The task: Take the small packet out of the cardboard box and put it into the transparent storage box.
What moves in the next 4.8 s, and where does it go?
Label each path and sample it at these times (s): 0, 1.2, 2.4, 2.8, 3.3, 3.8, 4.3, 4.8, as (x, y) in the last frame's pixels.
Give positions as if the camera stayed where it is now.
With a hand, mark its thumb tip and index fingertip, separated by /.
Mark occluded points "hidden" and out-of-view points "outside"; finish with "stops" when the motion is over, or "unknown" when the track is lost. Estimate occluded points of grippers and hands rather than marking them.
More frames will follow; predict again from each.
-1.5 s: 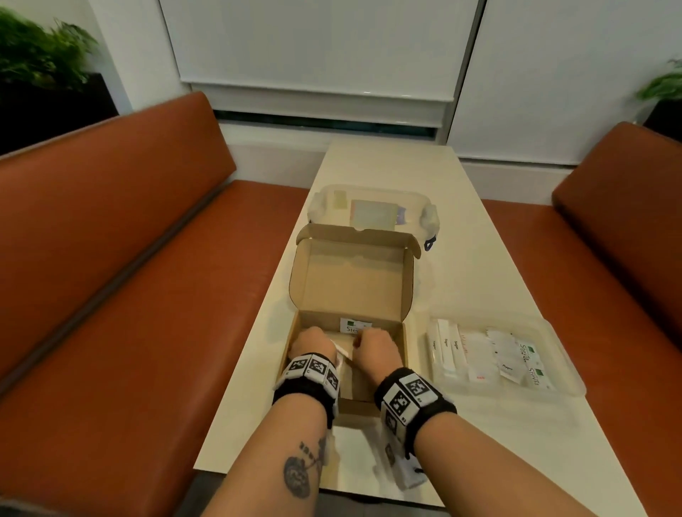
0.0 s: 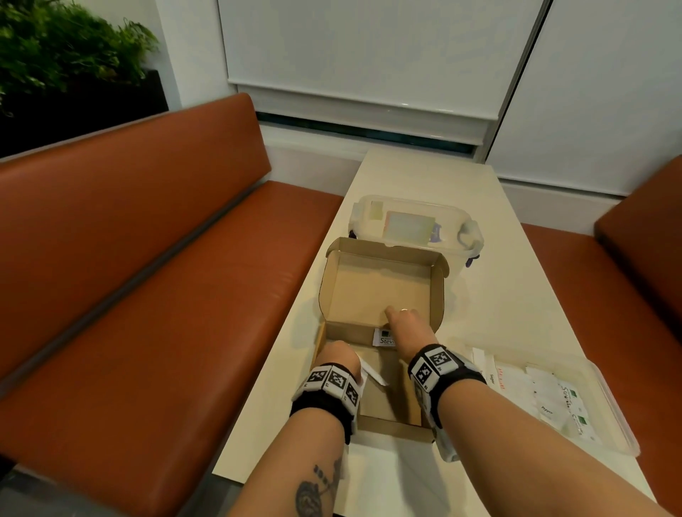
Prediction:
white and green Stevia packet: (384, 338) (324, 330) (346, 331) (390, 336) (449, 342) (512, 349) (507, 354) (502, 358)
small white packet: hidden hidden (373, 351) (410, 352) (475, 330) (570, 368) (558, 378) (545, 390)
long white stick packet: (373, 372) (349, 391) (349, 391) (407, 371) (495, 342) (589, 388) (596, 403) (571, 390)
left hand: (356, 372)/(342, 368) (323, 333)/(324, 324) (332, 327)/(356, 322) (357, 349)/(351, 362) (453, 332)/(450, 331) (528, 363)/(539, 357) (549, 375)/(538, 368) (517, 362)/(520, 356)
right hand: (397, 323)/(388, 317) (343, 385)/(356, 351) (375, 361)/(382, 358) (408, 363)/(418, 357) (476, 332)/(474, 347) (565, 373)/(582, 366) (566, 374)/(565, 367) (569, 395)/(557, 397)

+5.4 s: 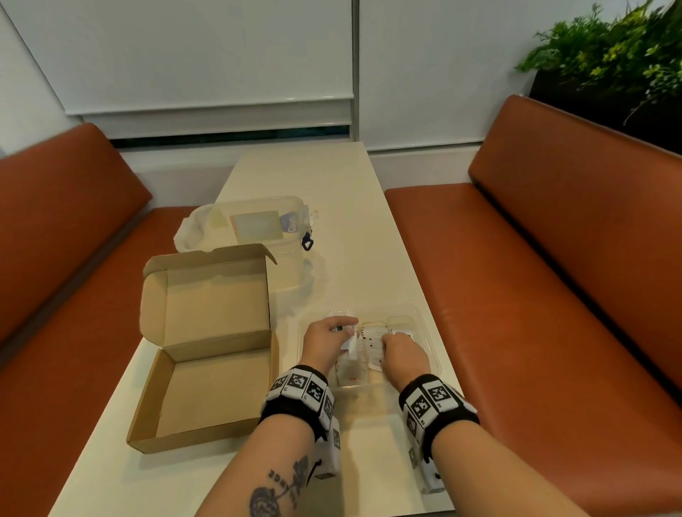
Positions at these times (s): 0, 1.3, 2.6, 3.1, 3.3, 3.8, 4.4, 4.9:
white and green Stevia packet: (337, 328) (304, 310) (342, 327) (417, 313) (407, 338) (400, 346) (408, 365) hidden
small white packet: hidden hidden (338, 315) (384, 312) (378, 313) (370, 315) (370, 327) (371, 334)
long white stick packet: (352, 343) (325, 340) hidden hidden hidden hidden hidden hidden
left hand: (349, 330)/(357, 320) (318, 305)/(314, 293) (355, 324)/(345, 312) (382, 312)/(387, 302) (374, 312)/(381, 304) (362, 317)/(372, 306) (341, 306)/(341, 296) (305, 344)/(296, 313)
right hand: (391, 349)/(383, 349) (332, 314)/(339, 311) (351, 312)/(351, 311) (421, 302)/(422, 306) (410, 324)/(413, 328) (405, 348)/(407, 346) (372, 332)/(377, 331) (389, 338)/(384, 345)

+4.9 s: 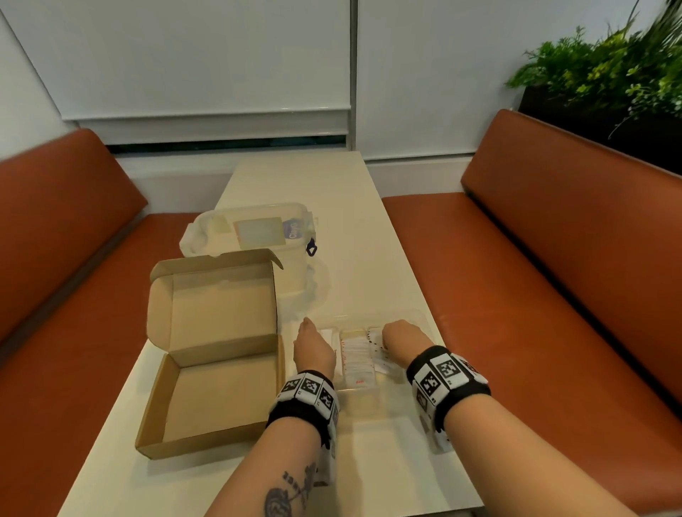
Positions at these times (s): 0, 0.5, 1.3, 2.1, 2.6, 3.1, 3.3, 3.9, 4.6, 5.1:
left hand: (312, 348)/(302, 318) (311, 349)/(303, 317) (310, 349)/(303, 318) (310, 349)/(303, 316) (350, 347)/(352, 322) (368, 372)/(361, 329) (368, 379)/(362, 329) stops
right hand: (394, 342)/(390, 348) (397, 352)/(395, 363) (398, 351)/(382, 357) (384, 353)/(375, 341) (356, 361)/(359, 333) (360, 375)/(357, 334) (369, 351)/(368, 328) (383, 364)/(386, 344) (385, 360)/(367, 343) (409, 353)/(403, 345)

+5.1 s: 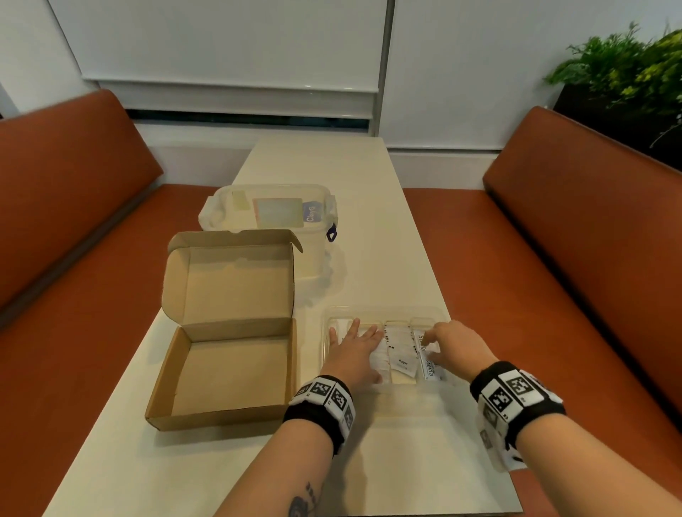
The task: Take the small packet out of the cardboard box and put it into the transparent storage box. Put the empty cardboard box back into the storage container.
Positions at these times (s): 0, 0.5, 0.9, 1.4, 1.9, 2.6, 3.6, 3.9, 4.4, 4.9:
brown cardboard box: (228, 328) (228, 328) (228, 328) (228, 328) (228, 328) (228, 328) (236, 325) (232, 326) (216, 344) (223, 350)
white and green Stevia packet: (429, 360) (427, 351) (425, 344) stops
left hand: (380, 375)/(381, 325) (352, 321)/(350, 303) (330, 333)/(329, 322) (329, 341)/(343, 315) (332, 338)/(340, 321) (314, 334)/(322, 339) (165, 279)/(152, 274) (135, 268)/(152, 279) (74, 286)/(158, 297) (152, 326)/(156, 318)
right hand: (424, 350)/(419, 341) (386, 335)/(381, 328) (344, 340)/(345, 329) (346, 371)/(348, 337) (345, 369)/(346, 338) (455, 348)/(459, 324) (284, 298)/(297, 287) (288, 260)/(297, 265) (300, 260)/(263, 283) (277, 308)/(280, 312)

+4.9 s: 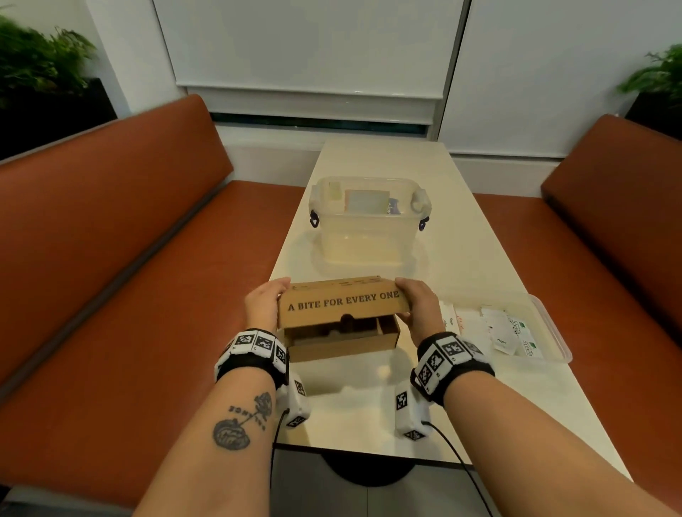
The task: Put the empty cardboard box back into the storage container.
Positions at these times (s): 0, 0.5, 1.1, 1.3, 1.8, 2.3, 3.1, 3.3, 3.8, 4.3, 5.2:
brown cardboard box: (341, 314) (333, 311) (333, 308) (325, 292) (340, 212) (369, 168) (365, 201) (365, 204) stops
left hand: (287, 288)/(291, 281) (289, 302)/(282, 308) (281, 312)/(290, 313) (278, 287)/(280, 288) (288, 214)/(282, 207) (325, 176)/(327, 166) (331, 195)/(330, 204) (335, 202)/(330, 215) (336, 208)/(330, 219) (336, 208)/(328, 216) (398, 233)/(395, 234)
right hand: (397, 279)/(396, 284) (391, 311)/(405, 316) (386, 310)/(383, 315) (371, 291)/(378, 299) (389, 220)/(390, 214) (413, 169)/(413, 167) (403, 198)/(401, 201) (403, 206)/(399, 214) (402, 216)/(399, 223) (401, 217)/(397, 227) (473, 236)/(472, 237)

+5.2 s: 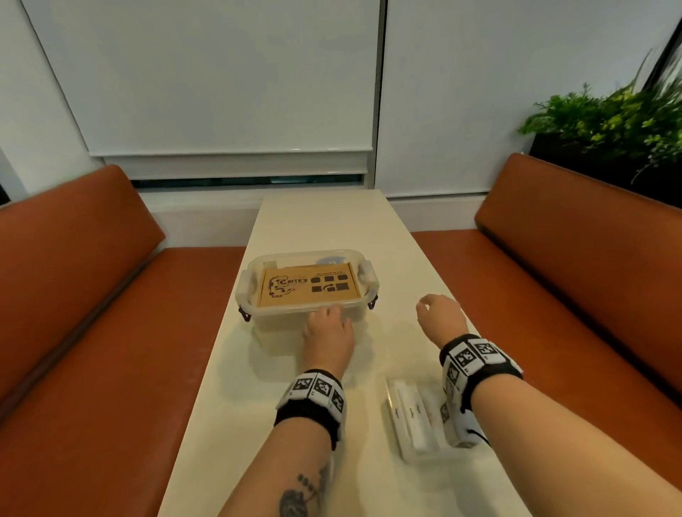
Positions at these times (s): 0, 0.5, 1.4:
shallow transparent storage box: (442, 416) (459, 418) (377, 426)
left hand: (343, 315)/(341, 313) (379, 378)/(376, 383) (297, 390)/(296, 394)
right hand: (423, 304)/(422, 303) (509, 379)/(500, 368) (437, 387)/(428, 365)

